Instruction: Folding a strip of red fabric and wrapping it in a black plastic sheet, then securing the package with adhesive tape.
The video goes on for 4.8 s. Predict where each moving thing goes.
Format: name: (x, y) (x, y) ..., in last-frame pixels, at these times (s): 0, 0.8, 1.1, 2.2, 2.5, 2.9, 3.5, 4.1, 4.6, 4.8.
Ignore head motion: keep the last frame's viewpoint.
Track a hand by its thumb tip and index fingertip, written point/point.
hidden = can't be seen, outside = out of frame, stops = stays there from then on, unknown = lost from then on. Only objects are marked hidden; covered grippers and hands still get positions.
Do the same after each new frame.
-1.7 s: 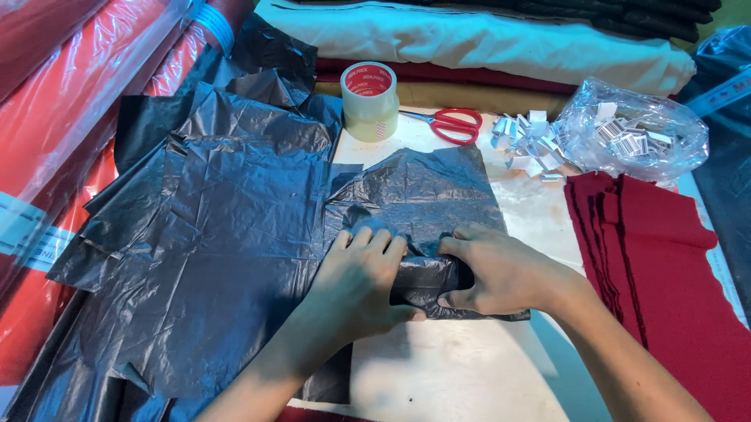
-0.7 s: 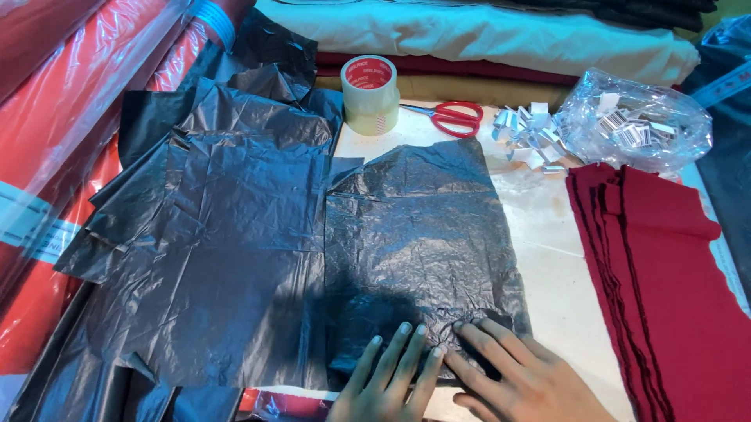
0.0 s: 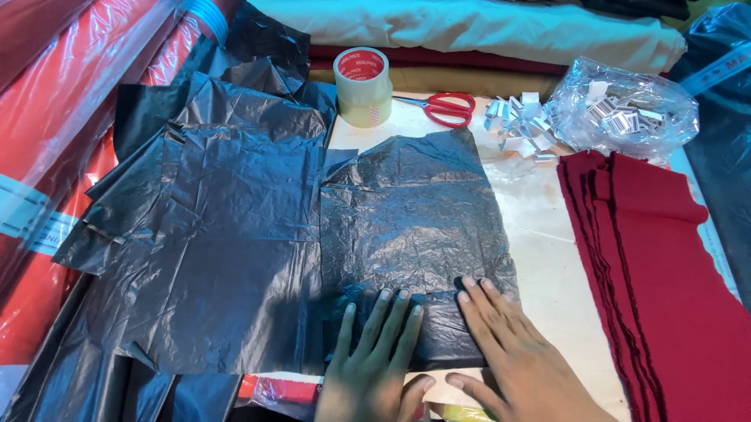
black plastic-wrapped package: (422, 305) (423, 300) (425, 301) (422, 283) (420, 271) (417, 248) (417, 240) stops
left hand: (437, 374)/(421, 308) (437, 374)/(420, 308) (434, 379)/(420, 308) (394, 344)/(412, 285) (379, 307)/(375, 311) (386, 272)/(380, 259) (323, 232)/(333, 246) (318, 237)/(339, 225) (311, 242)/(323, 240) (318, 231)/(324, 209)
right hand: (448, 378)/(459, 293) (459, 387)/(478, 304) (465, 387)/(444, 319) (473, 329)/(448, 299) (469, 302)/(463, 296) (462, 262)/(441, 234) (484, 228)/(460, 222) (479, 224)/(466, 223) (477, 221)/(467, 222) (482, 224)/(478, 206)

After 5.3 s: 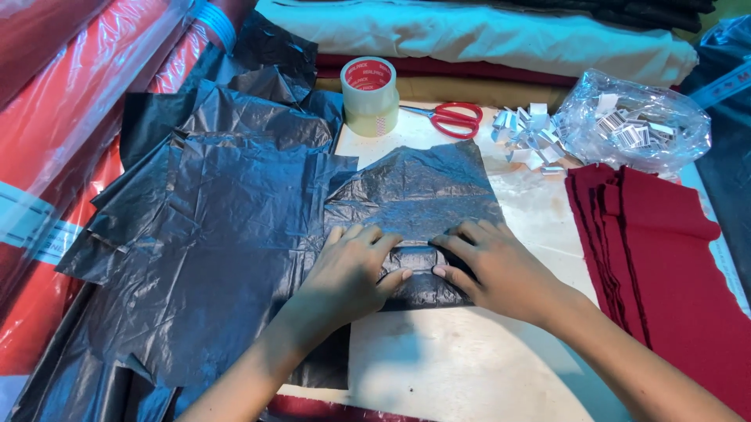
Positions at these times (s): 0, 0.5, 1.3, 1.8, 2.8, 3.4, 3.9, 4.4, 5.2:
black plastic-wrapped package: (418, 256) (421, 260) (455, 308) (456, 274) (456, 266) (462, 266) (456, 267) (454, 262) (457, 239)
left hand: (406, 272)/(400, 241) (420, 318)/(415, 256) (418, 359)/(449, 318) (428, 299)/(439, 273) (459, 318)/(452, 252) (458, 321)/(424, 232) (459, 321)/(434, 250) (452, 306)/(431, 239) (462, 252)/(451, 232)
right hand: (440, 269)/(436, 245) (434, 284)/(431, 257) (472, 370)/(466, 310) (485, 296)/(472, 282) (456, 311)/(464, 246) (494, 297)/(524, 228) (503, 295)/(536, 245) (475, 315)/(466, 255) (488, 275)/(472, 251)

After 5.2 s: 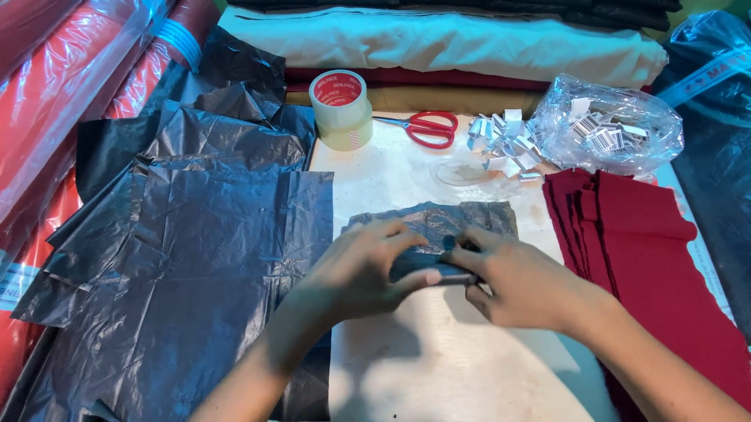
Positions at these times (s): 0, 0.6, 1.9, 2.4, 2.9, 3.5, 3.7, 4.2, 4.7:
black plastic-wrapped package: (432, 258) (428, 229) (434, 227) (429, 220) (444, 287) (444, 286) (445, 283) (443, 287) (441, 291)
left hand: (435, 275)/(426, 251) (408, 203)/(412, 189) (411, 263)/(413, 218) (412, 249)/(417, 224) (428, 271)/(434, 244) (410, 322)/(426, 316) (418, 330)/(430, 320) (418, 333)/(438, 317) (423, 348)/(399, 278)
right hand: (465, 293)/(449, 268) (460, 231)/(449, 189) (467, 279)/(477, 208) (451, 249)/(456, 226) (486, 277)/(467, 248) (476, 334)/(466, 325) (480, 338)/(468, 328) (487, 341)/(453, 300) (467, 350)/(504, 282)

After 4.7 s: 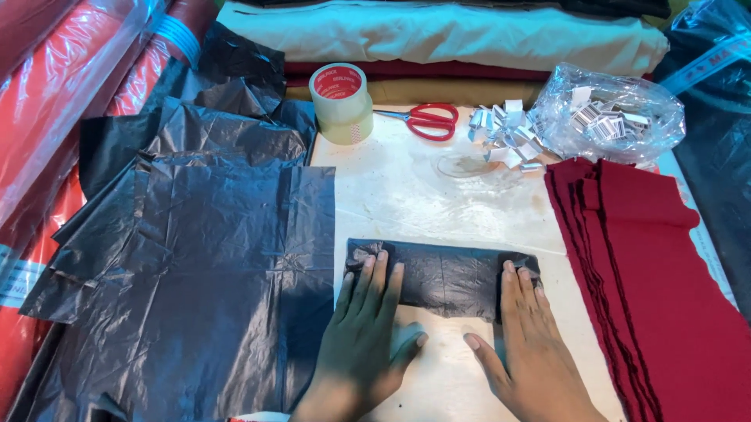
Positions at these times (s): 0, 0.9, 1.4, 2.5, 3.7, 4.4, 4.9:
black plastic-wrapped package: (442, 279) (443, 278) (445, 277) (444, 297) stops
left hand: (426, 335)/(401, 266) (433, 325)/(422, 279) (440, 307)/(429, 260) (430, 348)/(439, 300) (461, 371)/(439, 293) (414, 329)/(441, 283) (427, 335)/(442, 284)
right hand: (469, 337)/(505, 269) (472, 339)/(477, 279) (465, 341)/(472, 274) (461, 349)/(461, 291) (450, 333)/(444, 278) (449, 333)/(446, 278) (451, 332)/(452, 286)

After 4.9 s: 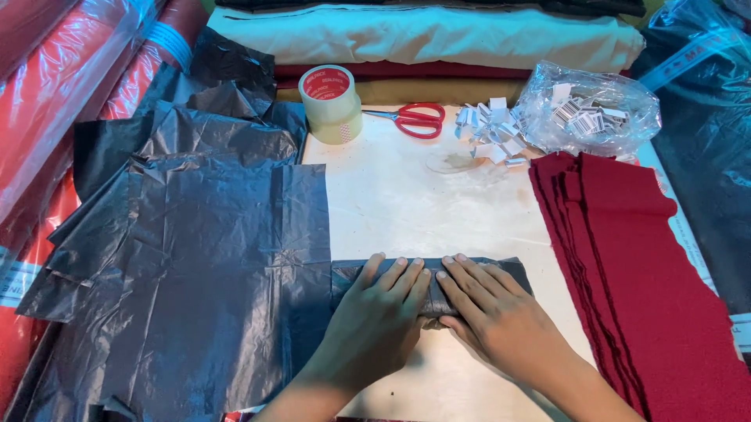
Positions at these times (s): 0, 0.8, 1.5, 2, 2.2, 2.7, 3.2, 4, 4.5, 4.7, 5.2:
black plastic-wrapped package: (432, 288) (436, 276) (435, 294) (438, 297) (441, 297) (442, 303) (441, 301) (432, 302) (437, 303) stops
left hand: (418, 323)/(431, 274) (429, 285)/(422, 279) (439, 324)/(431, 273) (430, 325)/(445, 280) (429, 333)/(439, 283) (443, 344)/(440, 288) (448, 328)/(442, 283) (408, 337)/(363, 262) (477, 333)/(456, 274) (467, 331)/(462, 277) (452, 330)/(451, 291)
right hand: (441, 320)/(440, 275) (462, 291)/(452, 262) (458, 297)/(441, 266) (465, 315)/(453, 267) (456, 321)/(451, 270) (451, 329)/(454, 281) (451, 331)/(446, 282) (456, 333)/(450, 283) (460, 331)/(492, 260) (502, 306)/(533, 257) (462, 324)/(462, 273)

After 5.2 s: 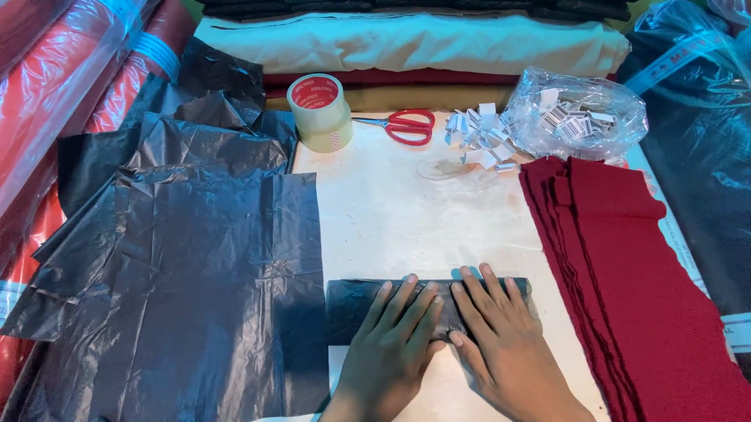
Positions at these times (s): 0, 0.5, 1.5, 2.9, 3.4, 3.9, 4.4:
black plastic-wrapped package: (432, 311) (427, 275) stops
clear tape roll with red core: (318, 103) (318, 103) (318, 103) (413, 193) (433, 194) (433, 211) (434, 213)
left hand: (444, 341)/(443, 302) (444, 304)/(443, 258) (375, 171)/(373, 144) (432, 227)/(417, 225) (428, 229)/(424, 201) stops
right hand: (454, 335)/(454, 283) (450, 260)/(444, 233) (429, 258)/(439, 255) (452, 232)/(448, 240) (455, 216)/(453, 206) (453, 222)/(453, 202) (448, 232)/(449, 192)

